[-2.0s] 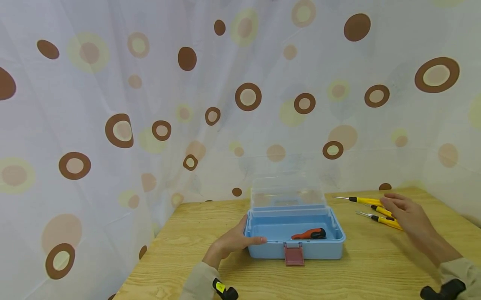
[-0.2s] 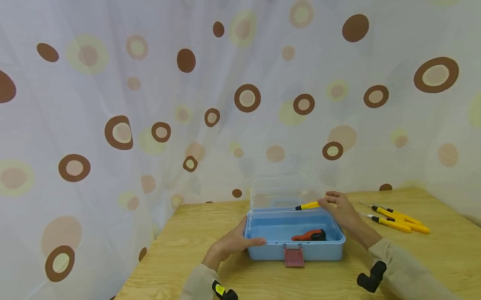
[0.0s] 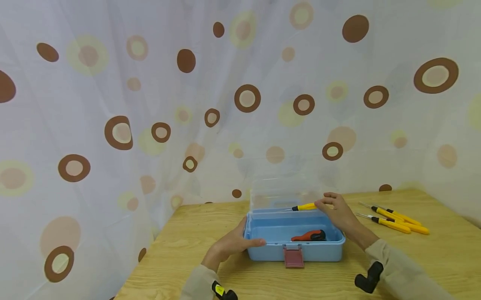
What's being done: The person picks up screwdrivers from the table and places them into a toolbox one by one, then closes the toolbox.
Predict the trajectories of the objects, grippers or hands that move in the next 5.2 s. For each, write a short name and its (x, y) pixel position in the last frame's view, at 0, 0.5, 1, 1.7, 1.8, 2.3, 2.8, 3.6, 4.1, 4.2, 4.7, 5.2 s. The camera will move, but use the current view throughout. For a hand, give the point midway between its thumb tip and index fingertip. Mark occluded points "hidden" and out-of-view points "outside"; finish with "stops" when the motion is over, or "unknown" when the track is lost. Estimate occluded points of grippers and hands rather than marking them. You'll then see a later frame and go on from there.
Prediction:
yellow screwdriver with black collar: (388, 223) (388, 223) (388, 223) (388, 223) (388, 223) (388, 223) (388, 223) (388, 223) (385, 222) (385, 222) (385, 217) (383, 211)
right hand: (317, 201) (328, 195) (334, 197) (351, 199) (353, 199) (368, 201) (382, 207) (399, 223) (398, 225) (398, 224) (396, 212) (399, 206)

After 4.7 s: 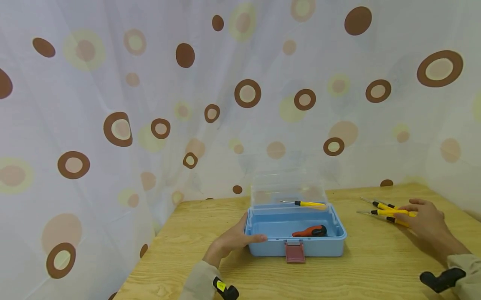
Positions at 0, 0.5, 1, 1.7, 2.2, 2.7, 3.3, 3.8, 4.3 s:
yellow screwdriver with black collar: (388, 212) (385, 207) (377, 201) (360, 195) (339, 194) (324, 198) (309, 202) stops
right hand: (397, 207) (401, 202) (389, 196) (372, 190) (352, 189) (336, 191) (320, 198) (323, 198) (329, 197)

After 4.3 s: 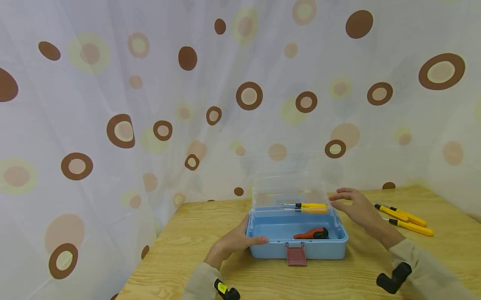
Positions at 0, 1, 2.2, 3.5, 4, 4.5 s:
yellow screwdriver with black collar: (407, 225) (407, 225) (407, 225) hidden (403, 221) (401, 210)
right hand: (331, 199) (359, 200) (407, 212) unknown

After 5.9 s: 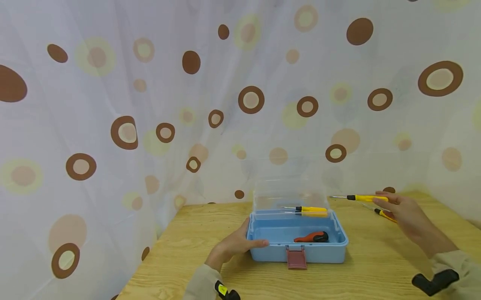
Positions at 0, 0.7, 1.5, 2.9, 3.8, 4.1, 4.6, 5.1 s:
yellow screwdriver with black collar: (362, 198) (325, 199) (309, 207) stops
right hand: (371, 197) (335, 196) (322, 200) (341, 195) (371, 195) (386, 197) (395, 207) (399, 217)

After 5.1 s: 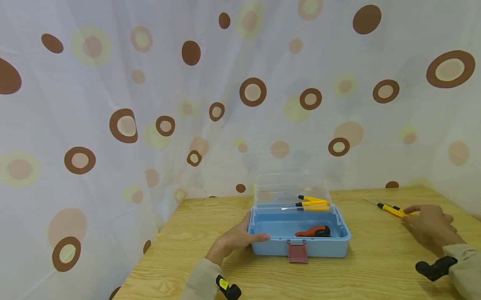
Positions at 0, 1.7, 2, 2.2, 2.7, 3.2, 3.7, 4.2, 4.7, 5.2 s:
yellow screwdriver with black collar: (391, 210) hidden (392, 206) (390, 203) (381, 196) (370, 190) (354, 190) (336, 191) (320, 193) (310, 197)

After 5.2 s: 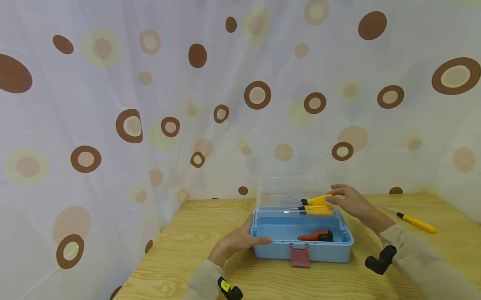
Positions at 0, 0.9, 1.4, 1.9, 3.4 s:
right hand: (327, 194) (339, 191) (346, 192) (358, 194) (401, 200)

